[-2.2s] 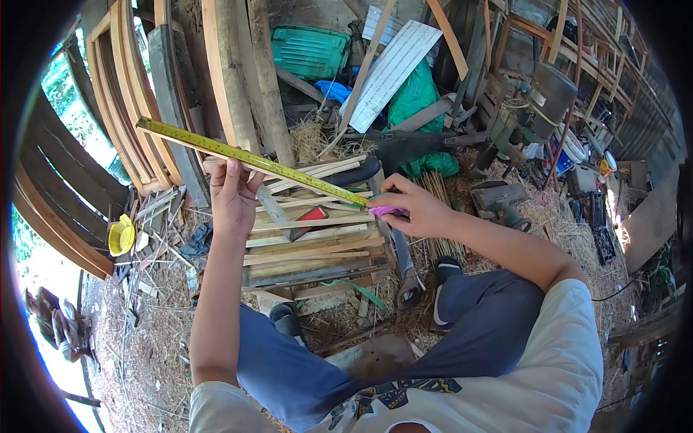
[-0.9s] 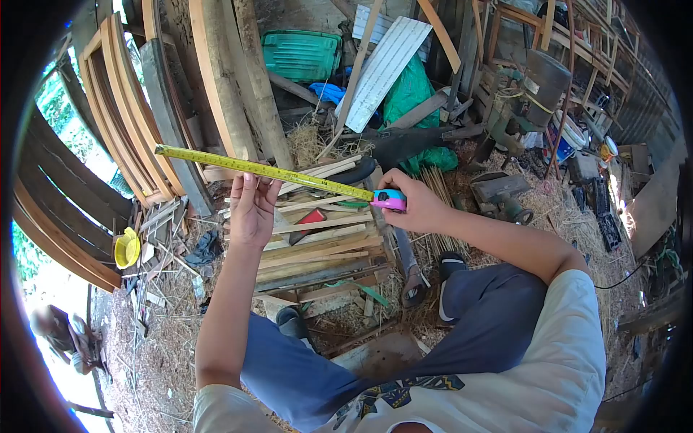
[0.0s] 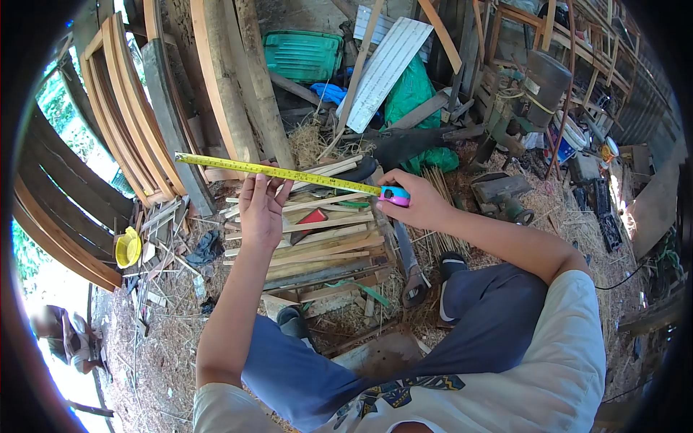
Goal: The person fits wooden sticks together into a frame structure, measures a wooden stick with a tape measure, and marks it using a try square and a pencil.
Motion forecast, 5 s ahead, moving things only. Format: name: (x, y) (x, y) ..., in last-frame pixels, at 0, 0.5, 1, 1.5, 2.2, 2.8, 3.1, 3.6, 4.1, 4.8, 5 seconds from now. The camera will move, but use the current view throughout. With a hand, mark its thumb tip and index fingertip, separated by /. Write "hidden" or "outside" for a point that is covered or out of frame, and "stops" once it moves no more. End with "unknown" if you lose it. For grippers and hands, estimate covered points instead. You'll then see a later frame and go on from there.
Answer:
thin light wooden stick: (276, 175) (279, 178) (281, 181) (282, 182) (283, 183) (284, 184) (284, 184) (285, 184) (287, 183) stops
left hand: (260, 175)/(267, 165) (263, 177)/(270, 167) (269, 178)/(273, 170) (275, 180)/(274, 170) (276, 181)/(275, 172) (277, 182)/(277, 173) (278, 182)/(277, 174) (277, 182)/(277, 173) (277, 183)/(278, 175) (283, 182)/(283, 176) (284, 182)/(284, 176)

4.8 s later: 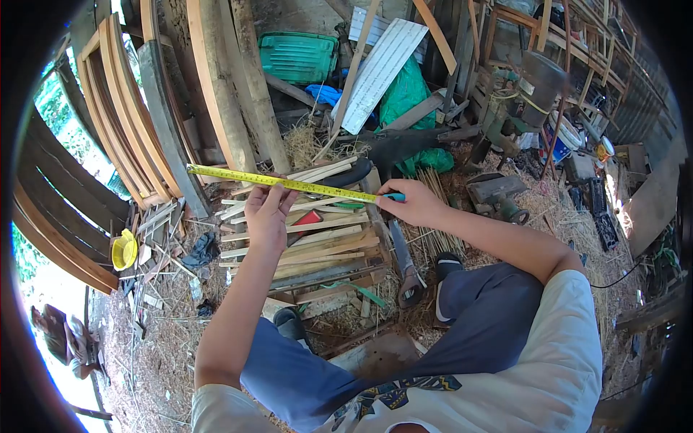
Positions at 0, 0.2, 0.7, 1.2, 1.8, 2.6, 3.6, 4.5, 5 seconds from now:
pink and blue tape measure: (394, 198) (395, 197) (394, 196) (395, 196) (401, 192) (401, 193) (398, 200) (409, 186) (415, 166)
left hand: (278, 184)/(278, 178) (279, 184)/(278, 178) (278, 182)/(277, 176) (283, 184)/(283, 178) (282, 186)/(287, 177) (283, 189)/(285, 179) (279, 190)/(282, 183) (292, 196)/(296, 189) (302, 205)/(305, 195)
right hand: (381, 204)/(383, 198) (384, 204)/(386, 203) (385, 200)/(385, 197) (383, 202)/(389, 203) (388, 198)/(393, 196) (388, 196)/(391, 196) (389, 179)/(389, 189) (409, 151)/(402, 158) (431, 123)/(409, 133)

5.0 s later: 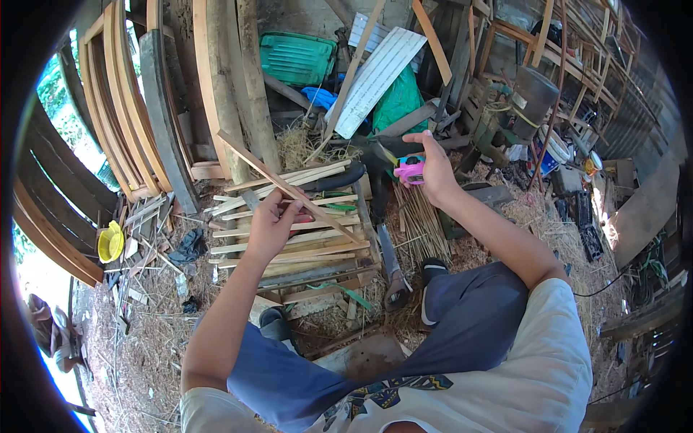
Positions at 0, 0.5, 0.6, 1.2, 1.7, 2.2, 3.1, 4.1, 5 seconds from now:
pink and blue tape measure: (409, 171) (388, 181) (379, 183) (317, 212) (305, 196) stops
thin light wooden stick: (290, 189) (256, 171) (242, 169) (214, 167) (213, 165) (219, 162) (204, 185) (227, 196) (275, 221)
thin light wooden stick: (301, 226) (301, 226) (301, 226) (301, 226) (301, 226) (287, 230) (282, 233) stops
black pencil: hidden hidden hidden hidden hidden (329, 192) (326, 194) (299, 204) (326, 220)
left hand: (299, 203)/(302, 193) (259, 174)/(261, 175) (237, 167)/(239, 171) (222, 166)/(223, 169) (222, 164)/(222, 165) (227, 163)/(228, 161) (199, 184)/(201, 179) (219, 193)/(226, 193) (247, 227)/(242, 214)
right hand: (428, 130)/(405, 139) (390, 149)/(383, 160) (375, 160)/(373, 165) (314, 225)/(302, 205) (308, 197)/(304, 186) (324, 227)/(322, 220) (348, 210)/(346, 204) (301, 224)/(312, 213) (331, 230)/(336, 220)

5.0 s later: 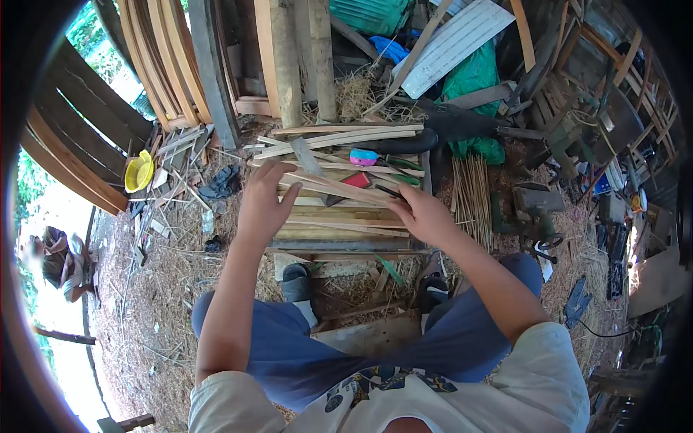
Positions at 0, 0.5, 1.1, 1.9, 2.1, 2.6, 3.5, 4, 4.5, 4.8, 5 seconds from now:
thin light wooden stick: (330, 183) (342, 190) (343, 192) (353, 201) (351, 202) (350, 201) (341, 203) (342, 204) (340, 204) (338, 203) (334, 201)
thin light wooden stick: (330, 191) (330, 191) (342, 198) (351, 207) (348, 207) (347, 207) (341, 209) (340, 209) (338, 210) (336, 211) (332, 210)
black pencil: (390, 193) (378, 194) (388, 191) (436, 163) (434, 178) (429, 187) (422, 192) (421, 192) (421, 191) (422, 190) (420, 182)
left hand: (296, 186)/(293, 169) (323, 193)/(327, 181) (326, 196)/(328, 188) (329, 210)/(333, 199) (327, 209)/(330, 199) (327, 209)/(331, 199) (325, 209)/(329, 198) (325, 209)/(329, 200) (325, 209)/(329, 199) (323, 207)/(327, 198) (315, 206)/(318, 199)
right hand: (393, 205)/(400, 194) (385, 202)/(390, 193) (396, 201)/(397, 189) (436, 173)/(438, 168) (437, 185)/(439, 181) (432, 196)/(434, 190) (425, 205)/(427, 193) (426, 206)/(428, 196) (425, 205)/(427, 193) (426, 203)/(427, 191) (420, 202)/(422, 191)

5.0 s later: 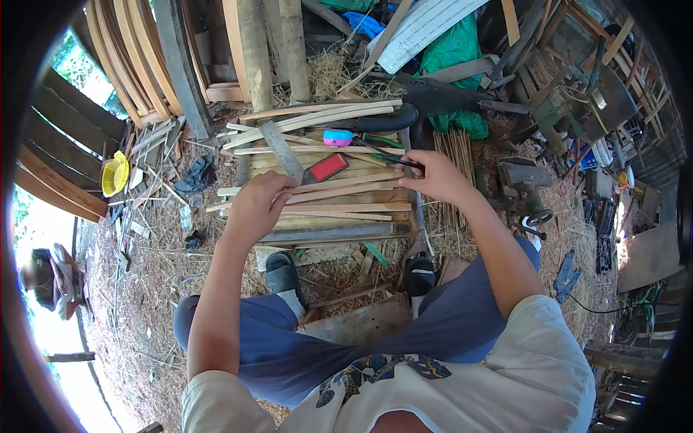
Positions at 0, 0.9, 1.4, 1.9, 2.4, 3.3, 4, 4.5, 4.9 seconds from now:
thin light wooden stick: (307, 188) (254, 210) (249, 216) (269, 208) (351, 199) (416, 183) (418, 175) (410, 168) (394, 173)
thin light wooden stick: (307, 197) hidden hidden hidden (340, 198) stops
try square with red handle: (310, 174) (300, 179) (291, 176) (365, 119) (462, 177) (473, 188) (469, 178) (481, 165) (462, 175)
black pencil: (401, 161) (314, 172) (300, 166) hidden hidden hidden hidden hidden hidden
left hand: (287, 195)/(291, 188) (224, 223)/(227, 216) (213, 229)/(216, 224) (246, 211)/(250, 206) (334, 204)/(338, 199) (365, 188)/(369, 181) (344, 185)/(345, 173) (336, 177)/(336, 175) (316, 168)/(319, 183)
right hand: (402, 183)/(403, 171) (323, 181)/(312, 167) (311, 186)/(302, 165) (373, 136)/(363, 115) (455, 191)/(469, 182) (473, 203)/(480, 184) (477, 187)/(479, 174) (486, 177)/(490, 162) (473, 191)/(470, 170)

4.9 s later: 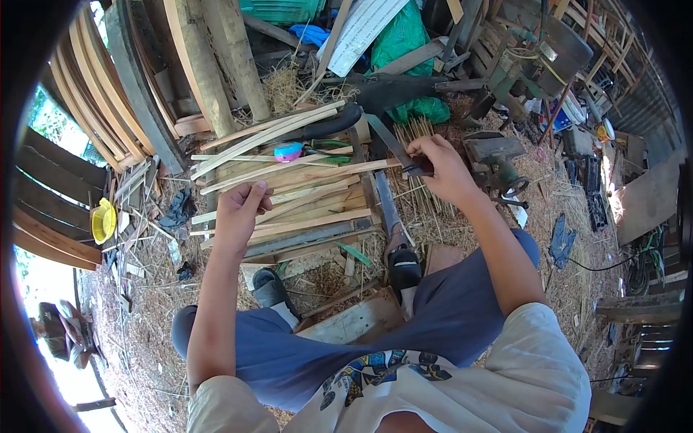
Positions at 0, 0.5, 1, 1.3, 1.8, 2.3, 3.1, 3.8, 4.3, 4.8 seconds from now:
thin light wooden stick: (336, 171) (331, 174) (328, 172) (328, 166) (330, 167) (329, 179) (333, 189) (316, 200) stops
try square with red handle: (406, 159) (401, 160) (406, 158) (428, 121) (472, 121) (430, 128) (362, 161) (340, 148) (318, 167) (284, 176)
black pencil: hidden hidden hidden hidden hidden hidden (363, 128) (369, 121) (351, 141) (326, 155)
left hand: (261, 182)/(269, 194) (256, 185)/(266, 198) (255, 191)/(260, 183) (251, 192)/(256, 185) (251, 196)/(256, 188) (268, 202)/(270, 192) (271, 210)/(270, 206) (257, 226)/(256, 221) (275, 213)/(272, 205) (275, 202)/(269, 199)
right hand: (424, 173)/(415, 152) (420, 172)/(409, 150) (412, 162)/(408, 149) (429, 132)/(434, 121) (460, 120)/(466, 116) (423, 146)/(427, 128) (366, 163)/(350, 134) (347, 153)/(340, 117) (322, 168)/(330, 147) (302, 168)/(294, 154)

